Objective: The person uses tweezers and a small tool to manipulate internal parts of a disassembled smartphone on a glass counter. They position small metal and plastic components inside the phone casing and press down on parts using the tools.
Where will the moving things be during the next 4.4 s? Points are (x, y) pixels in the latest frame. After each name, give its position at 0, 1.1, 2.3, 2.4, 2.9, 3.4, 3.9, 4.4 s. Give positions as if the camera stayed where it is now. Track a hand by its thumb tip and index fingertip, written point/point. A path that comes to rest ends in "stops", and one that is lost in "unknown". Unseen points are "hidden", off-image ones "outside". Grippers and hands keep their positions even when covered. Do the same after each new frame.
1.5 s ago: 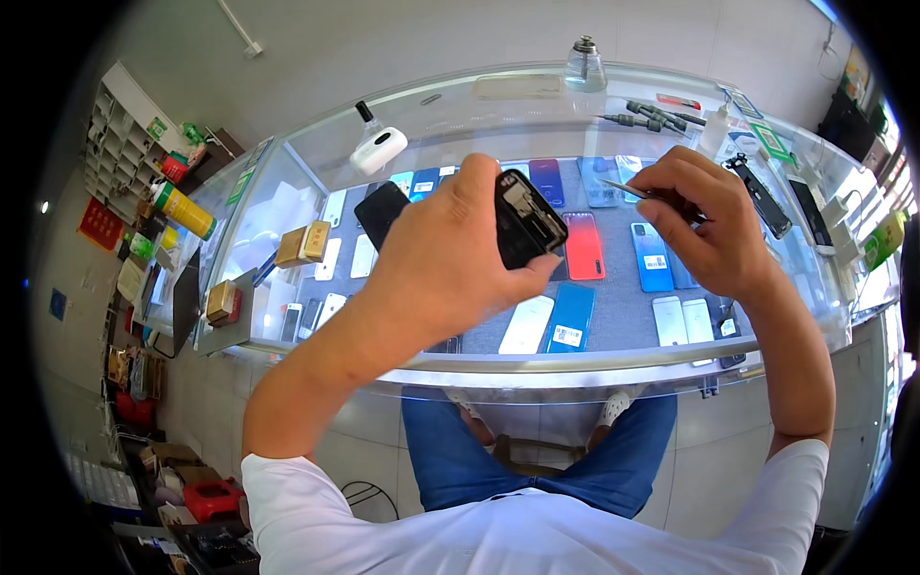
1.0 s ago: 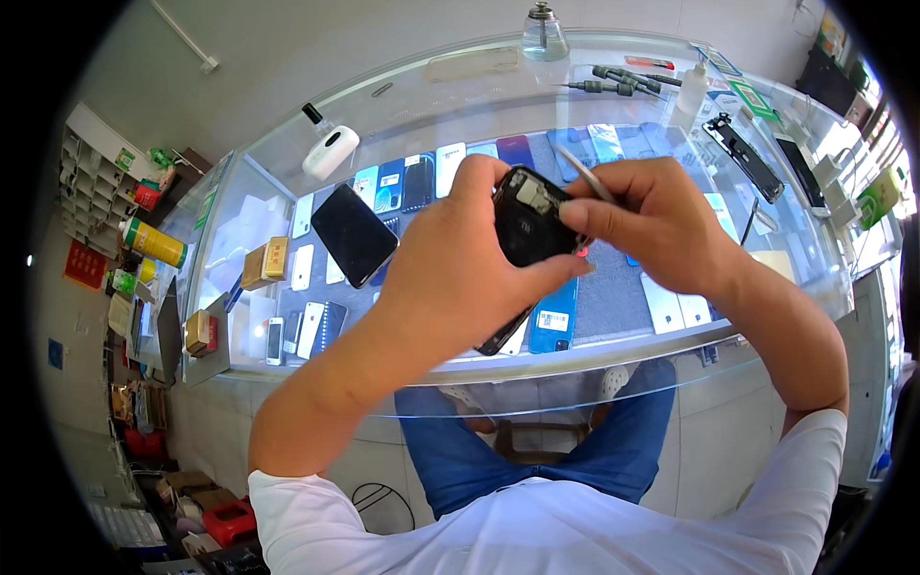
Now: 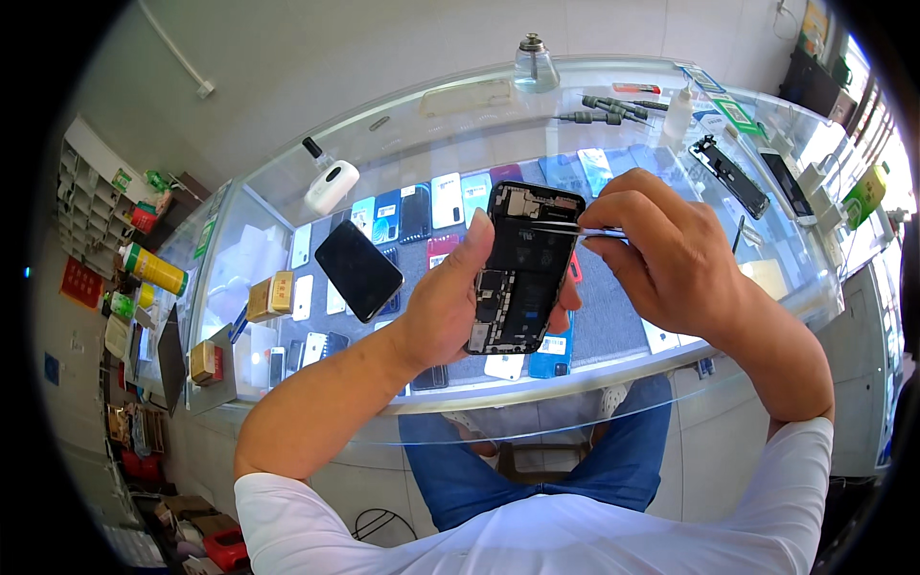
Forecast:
silver metal tweezers: (578, 230) (564, 220) (557, 217) (557, 216) (562, 212) (563, 215) (556, 208) (564, 197)
right hand: (595, 238)/(599, 224) (606, 232)/(584, 209) (596, 231)/(586, 208) (596, 229)/(587, 207) (592, 220)/(587, 206) (599, 228)/(591, 210) (587, 221)/(587, 206) (595, 206)/(593, 192)

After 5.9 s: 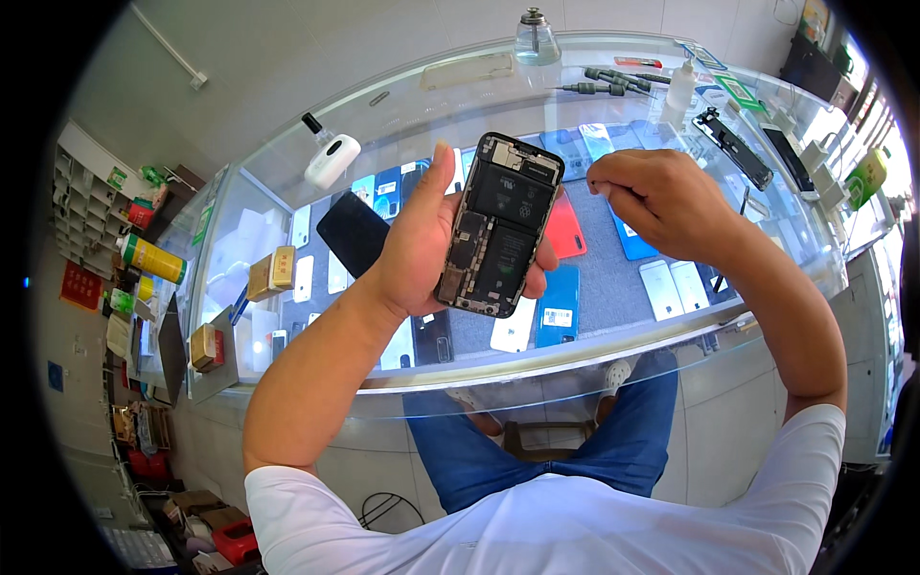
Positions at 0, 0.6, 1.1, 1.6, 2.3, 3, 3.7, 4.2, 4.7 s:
opened smartphone chassis: (499, 226) (501, 227) (507, 224) (505, 230) (492, 252) (482, 235) (486, 231) (489, 217) (502, 226)
silver metal tweezers: (595, 187) (626, 192) (641, 164) hidden hidden (644, 181) (644, 181) (644, 181) hidden
dark metal pry tool: (743, 204) (743, 204) (743, 204) (743, 204) (743, 204) (743, 204) (746, 109) (627, 64) (640, 125)
black L-shaped phone battery: (510, 221) (512, 221) (517, 220) (516, 229) (501, 252) (493, 231) (498, 224) (500, 210) (512, 223)
left hand: (434, 140)/(553, 196) (443, 139)/(557, 192) (456, 149)/(556, 185) (462, 158)/(558, 195) (446, 183)/(546, 240) (458, 156)/(534, 208) (462, 148)/(539, 204) (458, 149)/(542, 180) (463, 155)/(548, 194)
right hand: (610, 187)/(597, 185) (609, 194)/(621, 196) (610, 170)/(603, 179) (630, 139)/(609, 156) (606, 189)/(599, 177) (679, 139)/(653, 126) (764, 157)/(739, 101) (652, 44)/(596, 68) (616, 127)/(583, 131)

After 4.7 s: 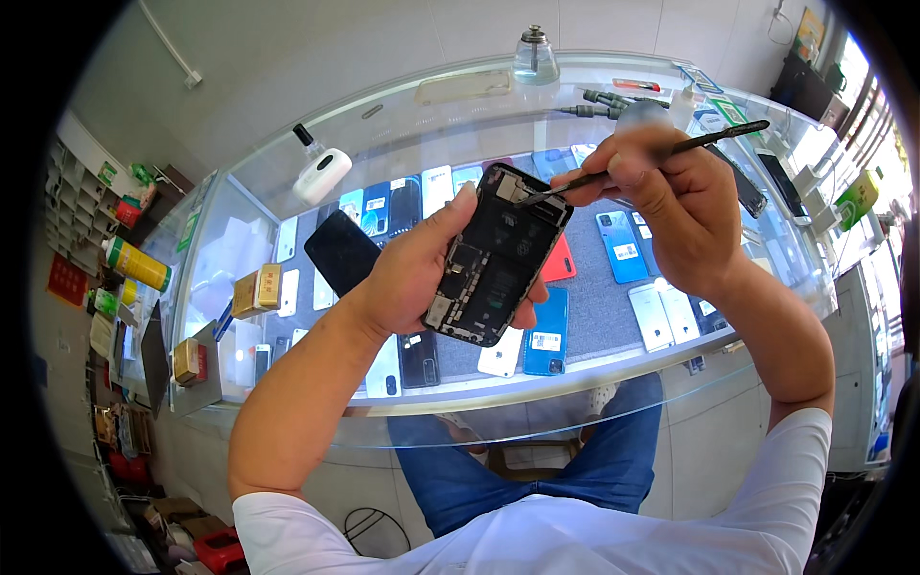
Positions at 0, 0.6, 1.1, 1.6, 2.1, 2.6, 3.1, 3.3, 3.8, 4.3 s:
opened smartphone chassis: (497, 256) (497, 259) (501, 263) (500, 269) (503, 277) (509, 289) (509, 282) (505, 279) (499, 271) (496, 263)
dark metal pry tool: (647, 160) (654, 187) (644, 151) (606, 153) (619, 144) (623, 142) (660, 158) (672, 160) (684, 175) (666, 164)
black L-shaped phone battery: (507, 253) (508, 258) (512, 264) (511, 270) (514, 277) (520, 293) (518, 289) (514, 285) (507, 274) (504, 265)
left hand: (460, 181)/(545, 223) (465, 183)/(546, 229) (469, 189)/(547, 237) (472, 189)/(547, 242) (479, 196)/(551, 253) (493, 204)/(561, 271) (477, 210)/(548, 266) (462, 201)/(544, 261) (447, 195)/(545, 243) (440, 190)/(541, 228)
right hand: (624, 163)/(588, 164) (603, 200)/(584, 184) (620, 137)/(580, 162) (609, 125)/(574, 166) (606, 138)/(577, 169) (602, 136)/(583, 184) (635, 170)/(601, 190) (674, 153)/(619, 174) (649, 196)/(620, 198) (625, 183)/(603, 189)

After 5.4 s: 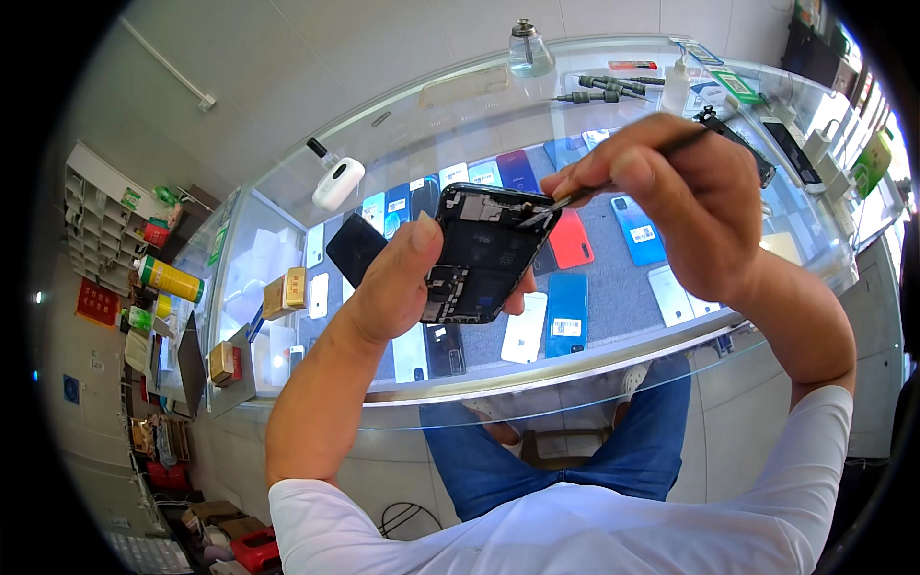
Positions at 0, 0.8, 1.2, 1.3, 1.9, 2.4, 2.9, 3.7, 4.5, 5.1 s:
opened smartphone chassis: (484, 254) (466, 246) (466, 249) (466, 250) (466, 253) (458, 240) (468, 247) (474, 240) (479, 232) (472, 215)
dark metal pry tool: (632, 162) (637, 150) (634, 151) (636, 150) (634, 153) (653, 151) (632, 148) (618, 142) (616, 133) (608, 134)
black L-shaped phone battery: (493, 259) (475, 251) (477, 254) (476, 254) (477, 259) (473, 247) (480, 253) (486, 244) (490, 233) (482, 209)
left hand: (413, 210)/(524, 230) (392, 225)/(506, 214) (386, 222)/(507, 216) (384, 224)/(506, 219) (384, 235)/(509, 222) (370, 203)/(508, 186) (373, 199)/(518, 204) (379, 178)/(526, 199) (397, 166)/(529, 182) (387, 157)/(515, 168)
right hand: (632, 162)/(588, 173) (629, 148)/(570, 171) (633, 132)/(566, 173) (633, 133)/(565, 175) (635, 131)/(570, 174) (648, 148)/(578, 163) (627, 122)/(573, 166) (623, 107)/(573, 153) (611, 100)/(572, 143) (598, 110)/(556, 143)

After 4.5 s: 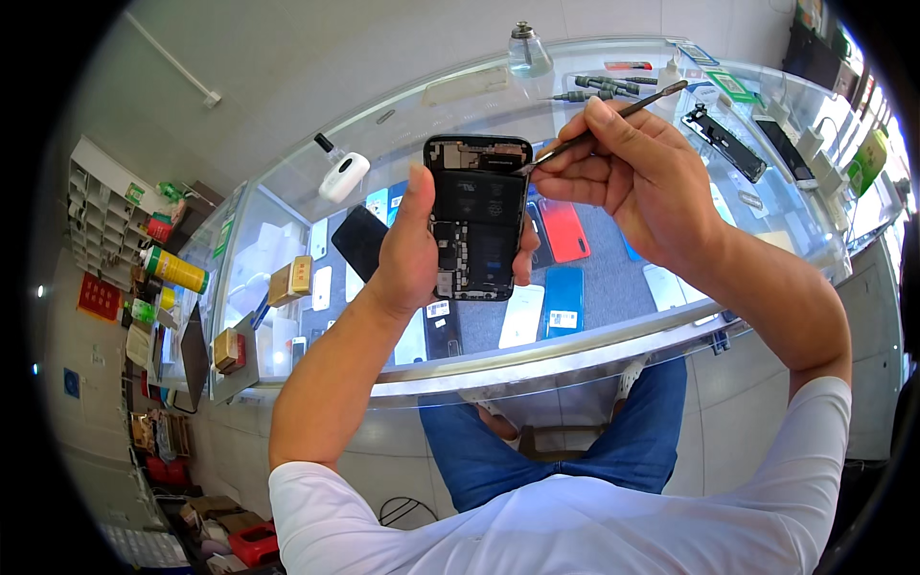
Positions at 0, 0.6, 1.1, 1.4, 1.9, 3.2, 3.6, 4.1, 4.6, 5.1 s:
opened smartphone chassis: (476, 218) (469, 203) stops
black L-shaped phone battery: (486, 220) (479, 198) stops
left hand: (400, 156)/(523, 174) (391, 149)/(510, 161) (390, 146)/(519, 160) (394, 145)/(519, 160) (398, 142)/(521, 163) (408, 146)/(524, 168) (407, 144)/(514, 162) (407, 144)/(516, 161) stops
right hand: (597, 96)/(562, 136) (585, 106)/(548, 137) (591, 103)/(550, 134) (589, 102)/(551, 133) (585, 101)/(549, 132) (585, 104)/(553, 132) (587, 95)/(558, 124) (596, 92)/(561, 117) (598, 90)/(557, 117) (592, 91)/(552, 118)

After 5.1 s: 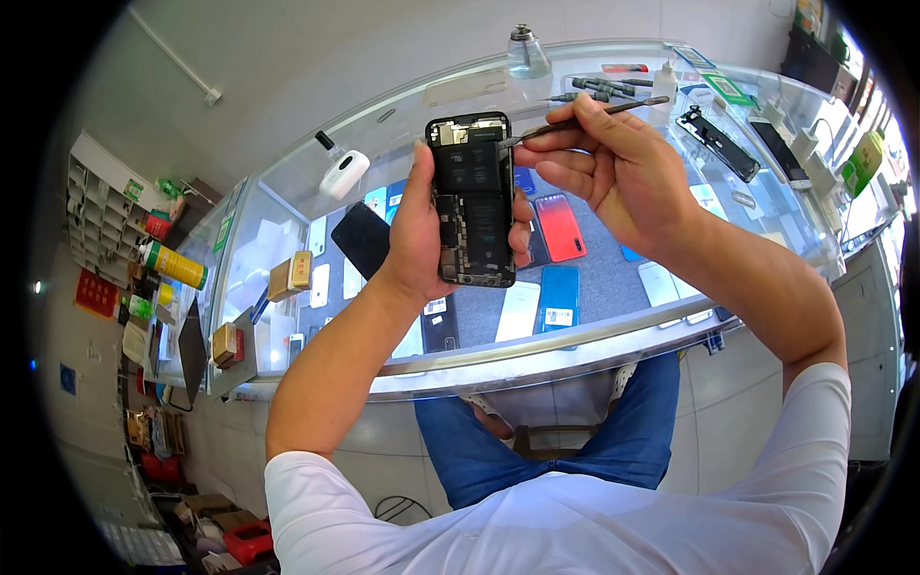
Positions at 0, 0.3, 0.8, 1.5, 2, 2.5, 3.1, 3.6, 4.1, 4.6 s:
opened smartphone chassis: (473, 200) (470, 199) (469, 197) (485, 188) (490, 192) (491, 192) (489, 190) (487, 192) (478, 193) (460, 194)
dark metal pry tool: (584, 121) (581, 121) (585, 114) (561, 120) (563, 120) (559, 121) (547, 123) (552, 117) (567, 103) (610, 65)
black L-shaped phone battery: (482, 191) (479, 192) (478, 190) (495, 184) (501, 188) (504, 188) (506, 188) (512, 186) (529, 178) (613, 126)
left hand: (408, 141)/(517, 152) (410, 140)/(517, 150) (403, 140)/(511, 154) (434, 162)/(518, 171) (430, 159)/(524, 168) (427, 155)/(526, 166) (430, 151)/(515, 159) (435, 148)/(514, 154) (415, 143)/(508, 152) (407, 140)/(493, 167)
right hand: (588, 92)/(550, 118) (585, 93)/(547, 118) (586, 85)/(553, 113) (519, 176)/(527, 168) (507, 180)/(528, 179) (507, 176)/(532, 183) (511, 177)/(534, 185) (515, 174)/(548, 179) (530, 165)/(561, 170) (613, 81)/(592, 107)

